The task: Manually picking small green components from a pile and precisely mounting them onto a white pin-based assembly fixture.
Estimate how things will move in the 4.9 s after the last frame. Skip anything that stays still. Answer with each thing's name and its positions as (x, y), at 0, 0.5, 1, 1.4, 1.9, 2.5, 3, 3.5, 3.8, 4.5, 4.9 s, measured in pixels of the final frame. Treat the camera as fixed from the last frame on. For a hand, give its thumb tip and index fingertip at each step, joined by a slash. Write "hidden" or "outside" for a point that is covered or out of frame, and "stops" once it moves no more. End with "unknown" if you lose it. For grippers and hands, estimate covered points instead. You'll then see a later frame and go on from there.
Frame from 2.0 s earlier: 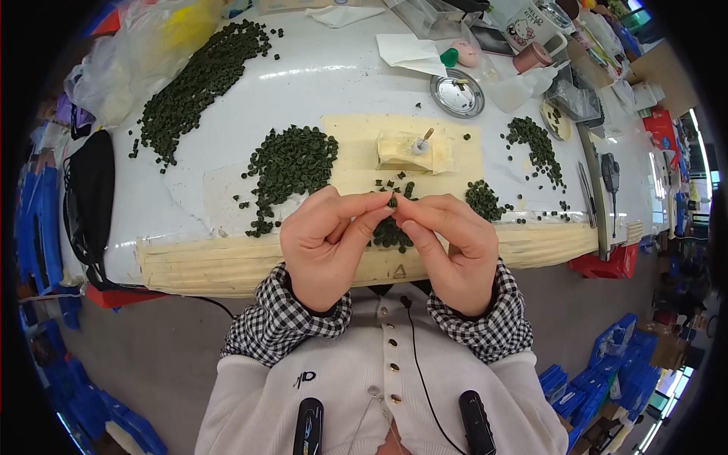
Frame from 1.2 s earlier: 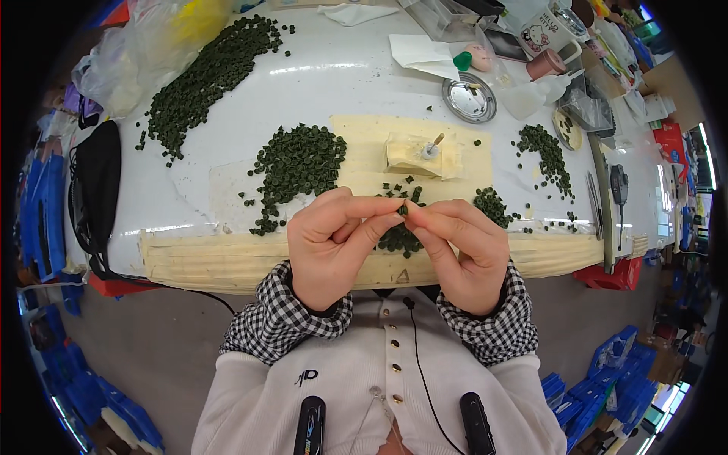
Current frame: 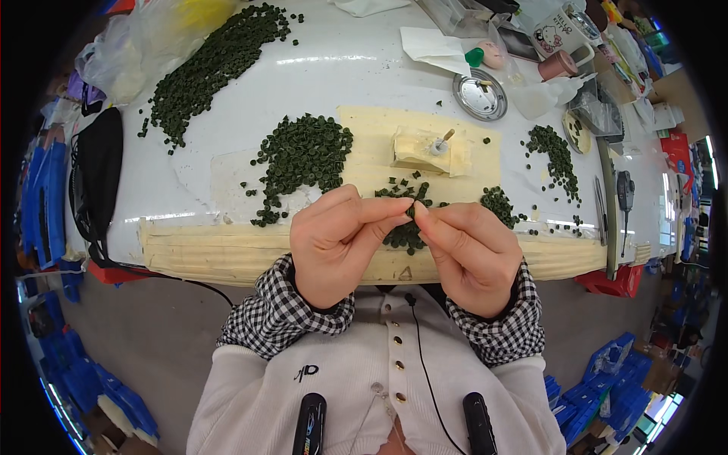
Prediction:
small green component: hidden hidden hidden hidden (361, 188) (393, 199) (404, 207) stops
small green insert: hidden hidden hidden hidden hidden hidden (427, 207) (417, 208) (413, 206) stops
handful of green components: hidden hidden hidden (335, 209) (348, 217) hidden hidden hidden hidden hidden hidden
left hand: (395, 220)/(402, 199) (378, 219)/(386, 204) (313, 173)/(332, 156) (327, 176)/(364, 168) (344, 189)/(372, 175) (375, 198)/(399, 185) (388, 207)/(406, 201) (400, 216)/(406, 198) (397, 215)/(403, 193) (396, 224)/(400, 198) (394, 224)/(408, 206)
right hand: (432, 236)/(421, 207) (502, 198)/(506, 190) (482, 194)/(491, 201) (479, 196)/(485, 195) (481, 197)/(487, 194) (438, 222)/(428, 203) (431, 212)/(426, 200) (418, 217)/(423, 204) (417, 220)/(417, 203) stops

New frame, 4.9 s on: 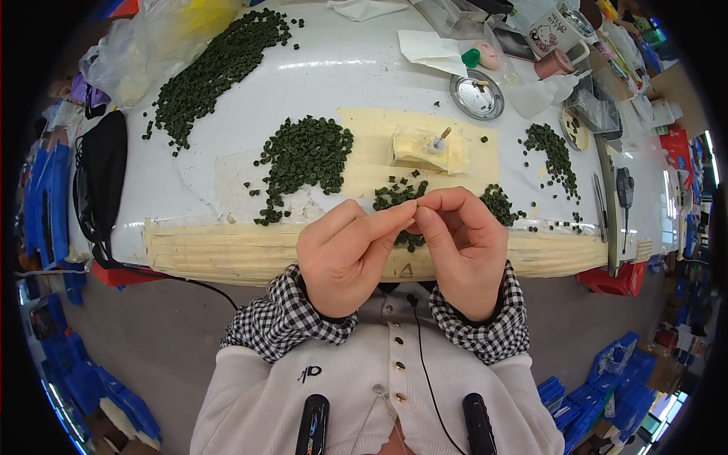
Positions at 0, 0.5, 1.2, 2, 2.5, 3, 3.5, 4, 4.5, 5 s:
thin wooden applicator stick: (445, 134) (445, 134) (445, 134) (445, 134) (445, 134) (445, 134) (445, 134) (445, 134) (443, 138) (431, 194)
left hand: (394, 221)/(407, 202) (391, 214)/(395, 191) (399, 223)/(401, 201) (391, 222)/(397, 201) (393, 224)/(399, 206) (396, 221)/(400, 201) (393, 222)/(397, 202) (392, 219)/(395, 196) stops
right hand: (418, 216)/(417, 205) (421, 224)/(419, 203) (421, 218)/(425, 204) (418, 231)/(419, 208) (418, 234)/(415, 214) (422, 228)/(420, 207) (423, 231)/(419, 208) (450, 205)/(457, 180) (457, 138)/(462, 126) (435, 188)/(436, 177)

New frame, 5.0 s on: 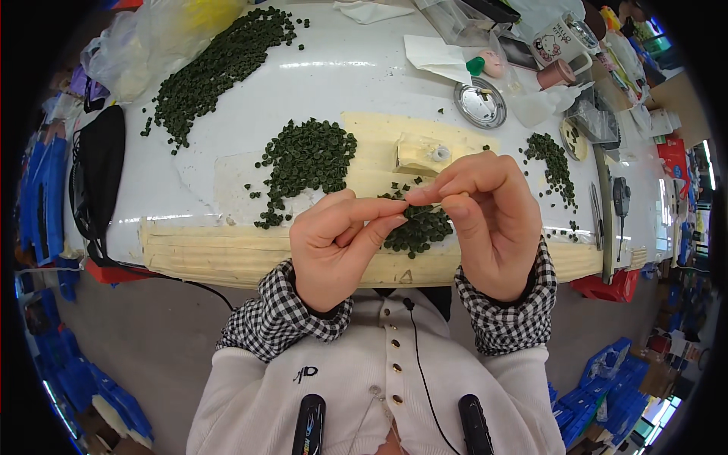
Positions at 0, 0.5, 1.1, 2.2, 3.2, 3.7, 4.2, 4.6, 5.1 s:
thin wooden applicator stick: (439, 204) (435, 203) (443, 142) stops
small green component: hidden hidden hidden hidden hidden hidden (373, 201) (390, 210) (400, 208)
handful of green components: hidden hidden hidden hidden hidden (332, 207) (356, 233) (368, 239) (378, 239)
left hand: (393, 223)/(394, 204) (392, 222)/(397, 202) (390, 219)/(394, 199) (390, 220)/(394, 200) (385, 217)/(389, 205) (324, 175)/(348, 163) (356, 201)/(381, 182) (374, 206)/(393, 199) (388, 207)/(405, 202)
right hand: (443, 198)/(443, 187) (457, 195)/(456, 187) (462, 151)/(469, 137) (420, 239)/(412, 207) (485, 221)/(489, 212) (477, 222)/(485, 217) (484, 216)/(489, 207) (463, 227)/(464, 216) (456, 232)/(456, 211)

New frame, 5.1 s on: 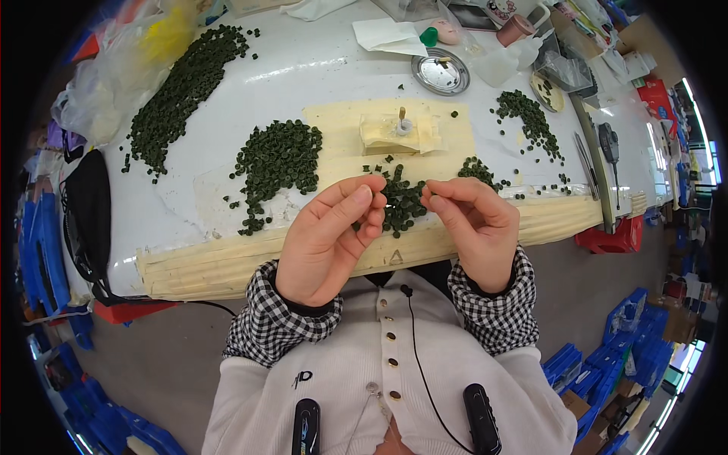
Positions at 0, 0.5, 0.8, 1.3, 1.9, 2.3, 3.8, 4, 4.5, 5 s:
thin wooden applicator stick: (402, 114) (402, 114) (402, 114) (402, 114) (402, 114) (402, 114) (402, 114) (397, 117) (399, 173) (396, 175)
small green insert: hidden (416, 197) (402, 196) (385, 196) (372, 188) (382, 193) hidden hidden hidden hidden
handful of green components: (356, 225) (349, 219) (345, 215) (338, 208) (315, 214) (317, 227) stops
left hand: (359, 191)/(377, 183) (357, 195)/(373, 180) (360, 194)/(377, 181) (363, 195)/(376, 193) (359, 194)/(362, 185) (373, 209)/(371, 182) stops
right hand: (436, 204)/(432, 183) (419, 208)/(416, 193) (404, 206)/(406, 188) (392, 205)/(395, 191) (378, 219)/(372, 190) (392, 219)/(385, 191) (429, 130)/(430, 106) (407, 121)/(412, 106) (421, 158)/(413, 153) (413, 160)/(414, 153)

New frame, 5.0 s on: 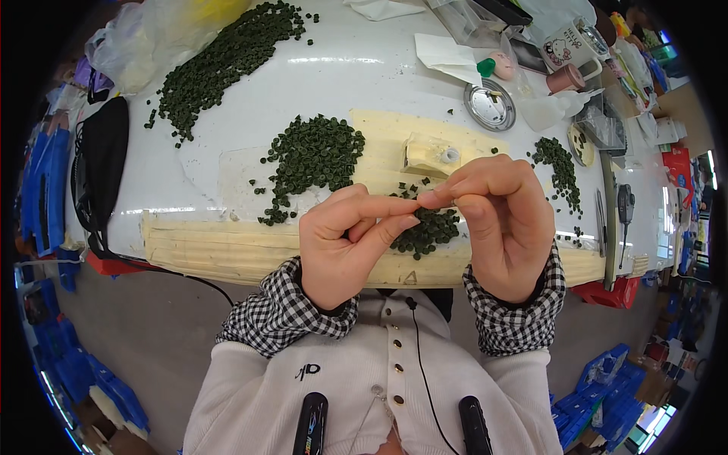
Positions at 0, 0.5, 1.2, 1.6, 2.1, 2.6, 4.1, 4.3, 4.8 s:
thin wooden applicator stick: (446, 207) (452, 146) (458, 144) stops
small green component: hidden hidden hidden hidden hidden hidden (410, 214) (414, 216) (427, 218)
small green insert: hidden hidden hidden hidden hidden hidden (443, 232) (440, 226) (432, 223)
right hand: (463, 195)/(464, 187) (462, 145)/(470, 137) (433, 239)/(427, 205) (435, 241)/(428, 208) (436, 241)/(432, 207) (500, 213)/(505, 194) (444, 243)/(444, 224) (436, 240)/(441, 221) (435, 233)/(443, 220)

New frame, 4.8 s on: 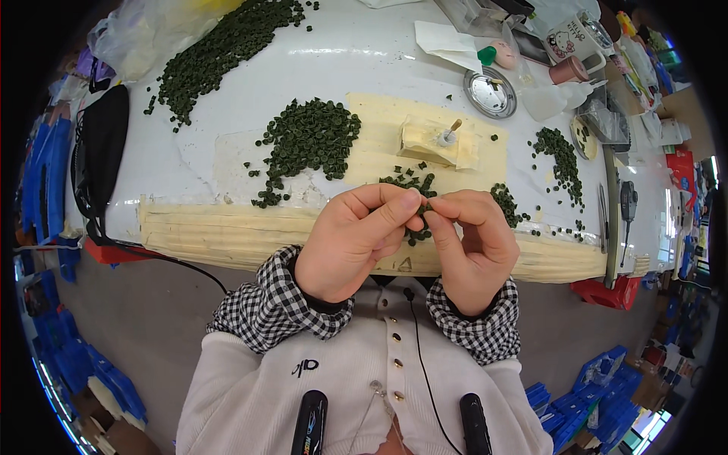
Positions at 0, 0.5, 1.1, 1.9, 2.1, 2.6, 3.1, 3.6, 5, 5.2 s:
thin wooden applicator stick: (455, 126) (455, 126) (455, 126) (455, 126) (455, 126) (455, 126) (455, 126) (455, 126) (440, 175) (438, 177)
small green component: (422, 201) (423, 204) (415, 191) (427, 198) (423, 201) (424, 202) (423, 201) (422, 201) hidden (410, 188)
small green insert: (427, 207) (425, 206) (417, 192) (429, 198) (424, 201) (425, 202) (425, 201) (425, 201) hidden hidden
left hand: (404, 195)/(419, 203) (406, 196)/(416, 201) (400, 190)/(406, 193) (414, 213)/(419, 186) (410, 214)/(415, 188) (406, 211)/(415, 189) stops
right hand: (430, 218)/(438, 204) (429, 216)/(435, 203) (416, 224)/(418, 196) (428, 224)/(432, 197) (426, 225)/(430, 198) (426, 227)/(428, 199) (427, 227)/(428, 199) (429, 225)/(430, 197) (460, 168)/(448, 159) (455, 170)/(447, 160)

